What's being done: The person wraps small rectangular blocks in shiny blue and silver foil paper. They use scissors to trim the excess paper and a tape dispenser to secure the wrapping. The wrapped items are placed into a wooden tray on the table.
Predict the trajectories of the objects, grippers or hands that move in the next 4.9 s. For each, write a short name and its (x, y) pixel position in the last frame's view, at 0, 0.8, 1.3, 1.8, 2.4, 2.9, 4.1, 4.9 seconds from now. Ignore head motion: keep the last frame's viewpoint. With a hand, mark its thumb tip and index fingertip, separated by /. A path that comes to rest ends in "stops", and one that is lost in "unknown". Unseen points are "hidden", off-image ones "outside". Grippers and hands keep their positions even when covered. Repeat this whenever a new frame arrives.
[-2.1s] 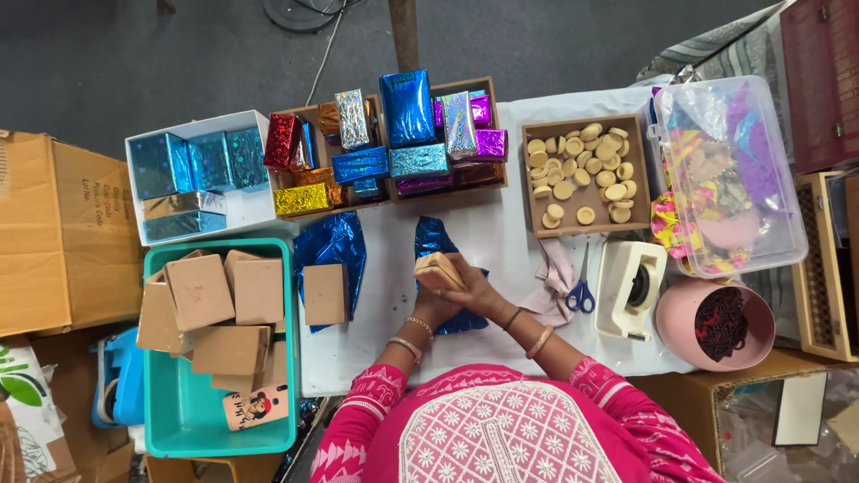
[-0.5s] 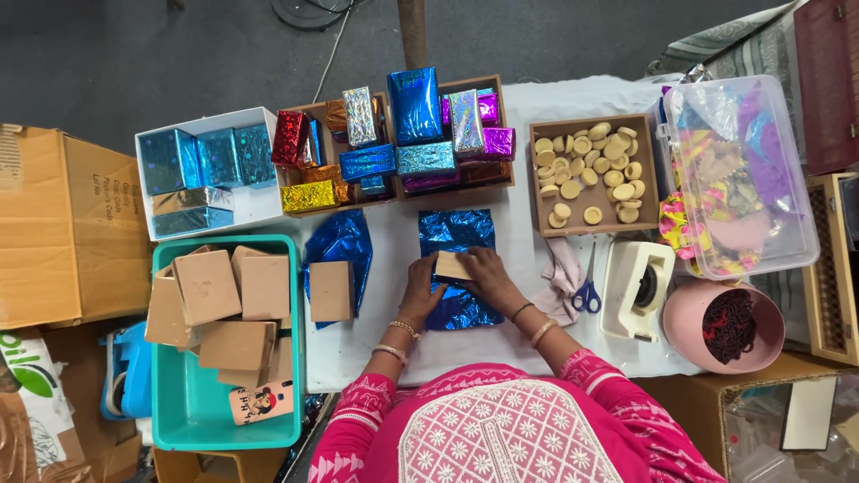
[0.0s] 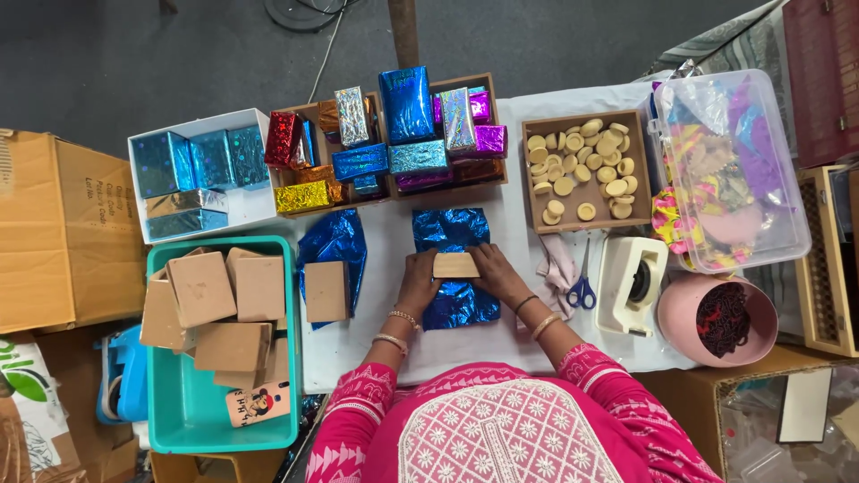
blue and silver foil sheet: (455, 268) (455, 268) (451, 265) (453, 266) (458, 283) (466, 285) (465, 280) (455, 279)
left hand: (443, 278)/(437, 248) (438, 280)/(431, 254) (433, 235)/(413, 216) (431, 248)/(433, 241) (432, 291)/(437, 289) (455, 281)/(453, 260) (448, 271)/(451, 263) (408, 267)/(406, 257)
right hand: (474, 280)/(466, 248) (472, 283)/(463, 248) (470, 277)/(461, 247) (467, 267)/(478, 234) (488, 282)/(483, 274) (486, 281)/(483, 276) (490, 248)/(489, 240) (475, 274)/(459, 254)

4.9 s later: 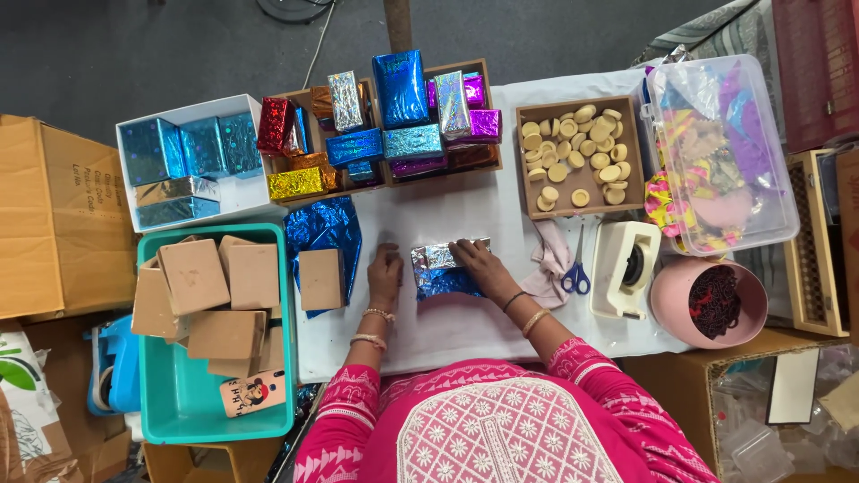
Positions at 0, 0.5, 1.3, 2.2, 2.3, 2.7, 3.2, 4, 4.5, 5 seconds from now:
blue and silver foil sheet: (447, 267) (446, 268) (460, 265) (449, 258) (451, 257) stops
left hand: (400, 257)/(398, 247) (414, 246)/(406, 235) (437, 267)/(444, 241) (439, 266)/(445, 245) (438, 267)/(446, 246) (447, 277)/(442, 253) (432, 247)/(426, 241) (425, 244)/(415, 242) (424, 250)/(431, 246) (432, 255)/(430, 246)
right hand: (467, 263)/(451, 243) (468, 262)/(451, 242) (503, 256)/(489, 238) (461, 250)/(466, 247) (463, 248)/(470, 243) (465, 245)/(471, 240) (466, 247)/(471, 243) (492, 244)/(489, 243) (490, 244)/(478, 240) (479, 252)/(477, 239)

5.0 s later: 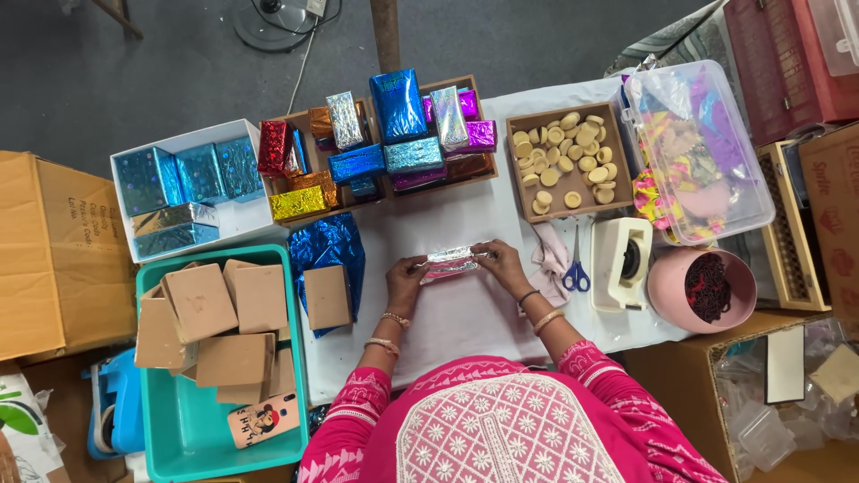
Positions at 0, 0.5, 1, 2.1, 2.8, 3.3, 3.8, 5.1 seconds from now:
left hand: (429, 267)/(426, 258) (426, 265)/(423, 268) (423, 263)/(417, 269) (450, 282)/(454, 256) stops
right hand: (475, 260)/(472, 248) (474, 253)/(480, 247) (472, 248)/(477, 249) (476, 241)/(486, 248) (516, 268)/(521, 271) (640, 307)/(642, 305) (633, 291)/(638, 293) (618, 310)/(629, 310)

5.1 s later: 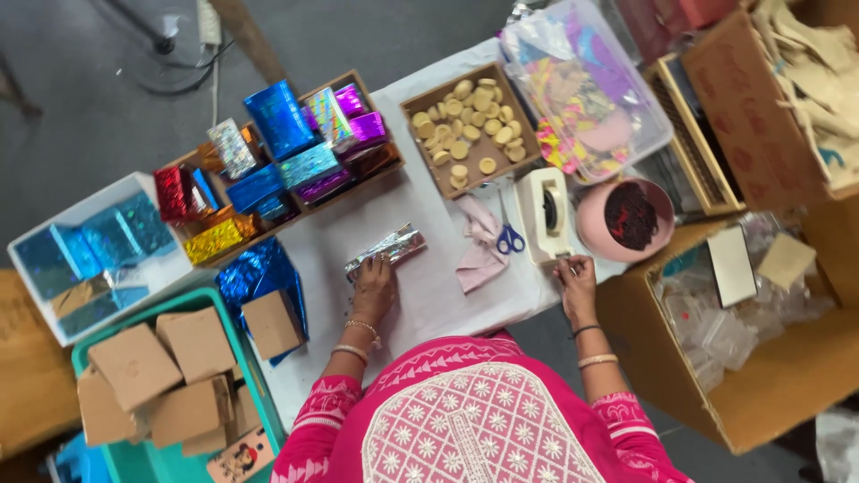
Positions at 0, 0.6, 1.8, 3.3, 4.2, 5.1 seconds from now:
blue and silver foil sheet: (387, 251) (382, 262) (369, 268) (371, 263) (393, 250) (382, 243)
piece of clear tape: (562, 260) (538, 294) (376, 257) hidden hidden hidden
left hand: (386, 280)/(384, 254) (386, 284)/(380, 262) (389, 289)/(382, 266) (388, 286)/(385, 270) (387, 279)/(370, 256) (384, 244)/(375, 235)
right hand: (558, 262)/(569, 260) (533, 294)/(539, 291) (378, 255)/(378, 251) (381, 259)/(386, 240) (400, 258)/(409, 249) (387, 257)/(376, 229)

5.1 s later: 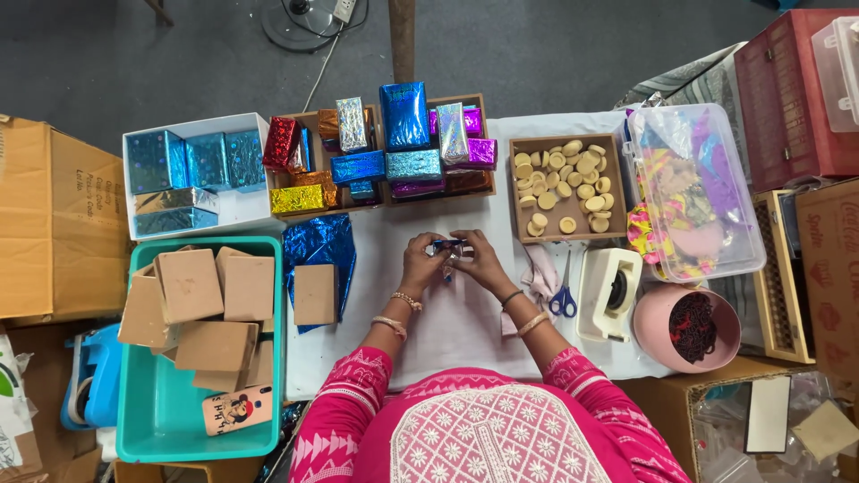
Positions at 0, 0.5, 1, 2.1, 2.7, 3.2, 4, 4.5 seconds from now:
left hand: (449, 251)/(444, 240) (448, 249)/(445, 242) (448, 248)/(444, 240) (453, 248)/(443, 236) (452, 248)/(444, 236) (446, 245)/(449, 233) (442, 233)/(440, 222) (436, 242)/(428, 234)
right hand: (449, 265)/(449, 235) (455, 246)/(464, 231) (456, 247)/(464, 231) (468, 225)/(476, 218) (473, 236)/(483, 229) (451, 250)/(459, 238) stops

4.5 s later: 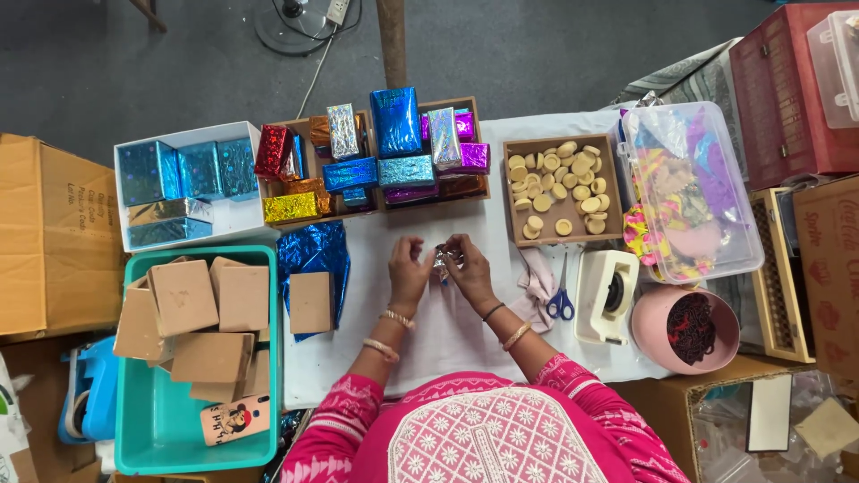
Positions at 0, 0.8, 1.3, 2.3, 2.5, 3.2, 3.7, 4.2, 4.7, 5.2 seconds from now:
left hand: (431, 249)/(422, 242) (444, 266)/(443, 257) (439, 264)/(437, 253) (437, 274)/(442, 255) (436, 274)/(441, 258) (442, 277)/(442, 259) (431, 260)/(432, 246) (437, 258)/(432, 248) (441, 258)/(439, 251) (438, 266)/(445, 256)

